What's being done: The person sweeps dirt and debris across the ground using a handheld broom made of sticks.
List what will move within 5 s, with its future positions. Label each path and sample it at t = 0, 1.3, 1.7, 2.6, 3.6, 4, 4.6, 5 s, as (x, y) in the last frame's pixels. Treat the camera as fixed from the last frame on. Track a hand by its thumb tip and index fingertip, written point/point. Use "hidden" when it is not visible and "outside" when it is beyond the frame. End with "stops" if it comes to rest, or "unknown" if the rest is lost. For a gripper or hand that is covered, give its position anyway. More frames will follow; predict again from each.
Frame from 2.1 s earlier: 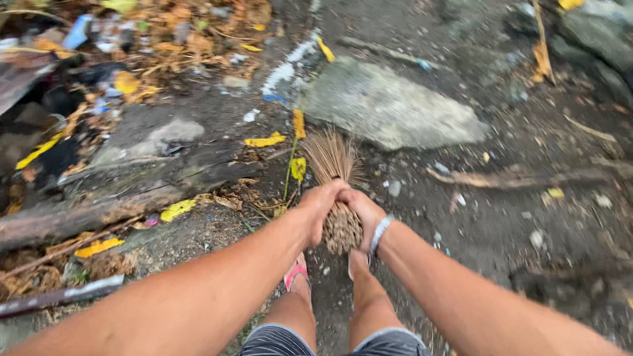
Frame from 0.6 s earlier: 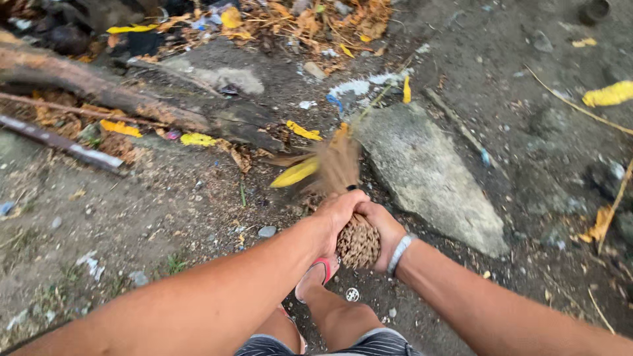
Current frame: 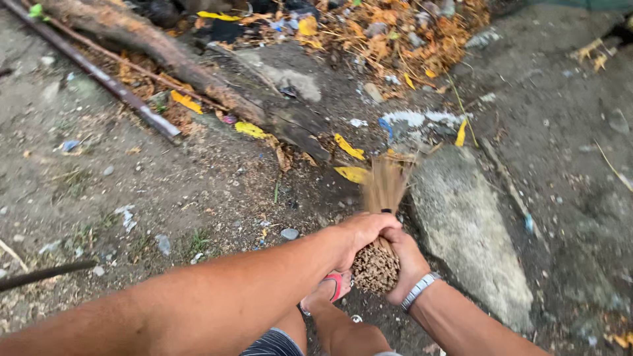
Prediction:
stick broom: (382, 218) (444, 185) (475, 174) (499, 166) (413, 86) (412, 81) (453, 67) (444, 62)
left hand: (399, 224)/(398, 236) (477, 180)/(471, 191) (498, 174)/(494, 183) (524, 173)/(511, 176) (435, 82)/(425, 95) (433, 69)/(429, 81) (466, 62)/(464, 70) (468, 54)/(465, 64)
right hand: (377, 228)/(360, 232) (453, 198)/(436, 209) (469, 188)/(458, 190) (502, 189)/(485, 192) (414, 102)/(405, 103) (413, 95)/(406, 101) (451, 71)/(444, 76) (457, 68)/(449, 75)

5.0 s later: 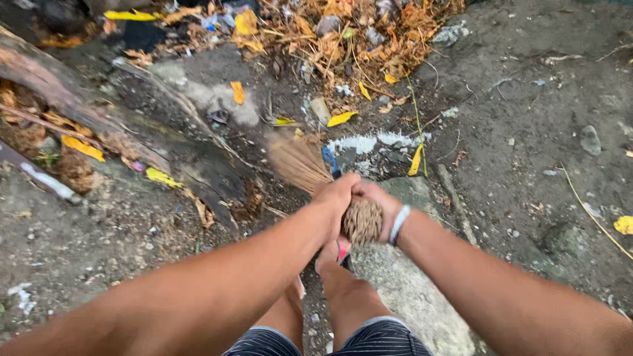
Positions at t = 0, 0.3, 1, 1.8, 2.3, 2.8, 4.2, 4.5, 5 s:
stick broom: (328, 186) (356, 156) (350, 148) (350, 139) (361, 152) (348, 173) (330, 190) (347, 171) (262, 304)
left hand: (356, 183)/(354, 194) (373, 157)/(372, 167) (365, 150)/(370, 158) (369, 140)/(367, 147) (385, 153)/(384, 167) (377, 163)/(380, 179) (363, 181)/(366, 196) (357, 181)/(355, 181) (282, 306)/(286, 323)
right hand: (349, 191)/(337, 202) (356, 168)/(345, 175) (349, 165)/(344, 159) (353, 155)/(341, 161) (361, 161)/(350, 168) (362, 172)/(352, 183) (347, 188)/(339, 200) (347, 190)/(343, 176) (268, 310)/(255, 318)

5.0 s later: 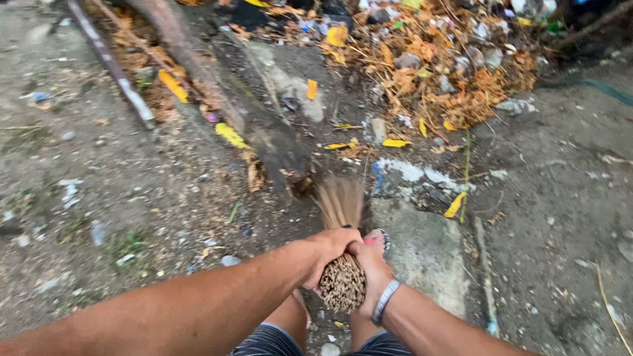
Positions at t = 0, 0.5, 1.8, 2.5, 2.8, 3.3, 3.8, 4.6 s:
stick broom: (342, 240) (199, 276) (117, 189) (166, 157) (135, 136) (59, 152) outside (0, 101)
left hand: (362, 247)/(360, 263) (196, 260)/(201, 278) (130, 175)/(144, 186) (172, 136)/(184, 148) (144, 124)/(155, 132) (66, 136)/(80, 144) outside outside/(19, 97)
right hand: (345, 247)/(330, 251) (187, 260)/(164, 268) (121, 194)/(105, 209) (160, 157)/(151, 171) (162, 144)/(153, 161) (96, 156)/(90, 176) (20, 167)/(14, 183) (18, 111)/(9, 133)

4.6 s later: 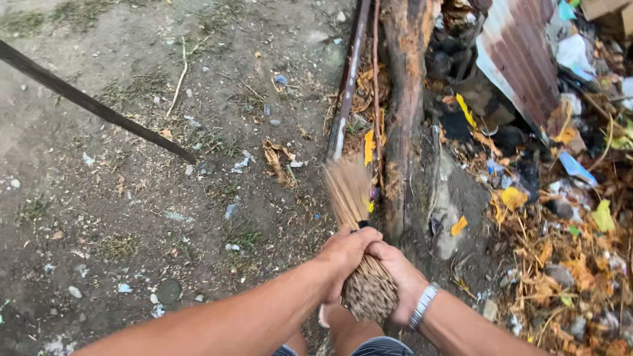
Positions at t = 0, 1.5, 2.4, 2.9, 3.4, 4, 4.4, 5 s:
stick broom: (360, 232) (306, 149) (257, 147) (210, 74) (202, 60) (218, 12) (237, 1) outside
left hand: (375, 235)/(371, 236) (320, 140)/(326, 156) (268, 129)/(269, 140) (216, 61)/(218, 69) (219, 57)/(221, 67) (232, 7)/(234, 14) outside/(259, 1) outside
right hand: (362, 246)/(343, 256) (303, 149)/(295, 163) (255, 137)/(242, 151) (213, 84)/(201, 97) (215, 71)/(202, 82) (226, 31)/(216, 38) (246, 10)/(243, 23) (250, 1)/(252, 15)

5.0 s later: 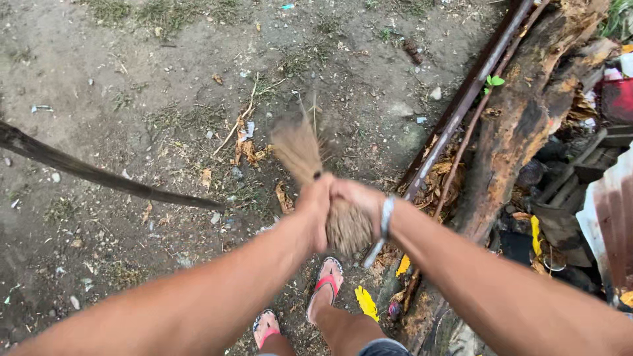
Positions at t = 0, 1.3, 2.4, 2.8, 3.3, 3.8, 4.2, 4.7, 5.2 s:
stick broom: (321, 184) (279, 148) (243, 125) (285, 63) outside outside outside outside outside
left hand: (339, 180)/(347, 192) (292, 154)/(290, 161) (261, 119)/(270, 131) (305, 52)/(312, 72) outside/(346, 4) outside outside outside outside
right hand: (325, 192)/(320, 212) (282, 151)/(267, 170) (256, 138)/(246, 156) (290, 78)/(284, 99) outside/(365, 11) outside outside outside outside

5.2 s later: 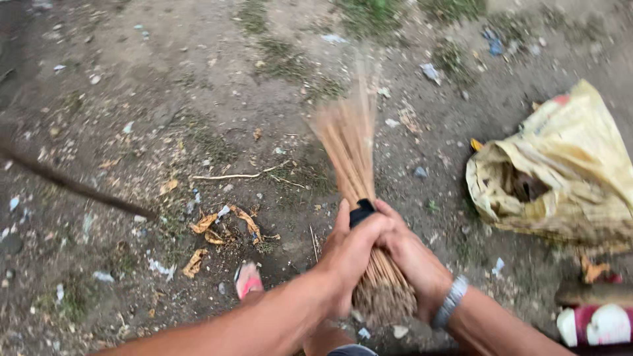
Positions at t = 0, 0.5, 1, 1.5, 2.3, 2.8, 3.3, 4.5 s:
stick broom: (361, 206) (250, 272) (167, 299) (159, 320) outside (102, 355) outside outside
left hand: (385, 217)/(364, 201) (271, 266)/(273, 256) (179, 292)/(203, 311) (161, 318)/(179, 305) outside outside/(123, 352) outside outside
right hand: (374, 239)/(369, 209) (266, 288)/(255, 286) (161, 310)/(151, 323) (153, 331)/(146, 353) outside outside outside outside

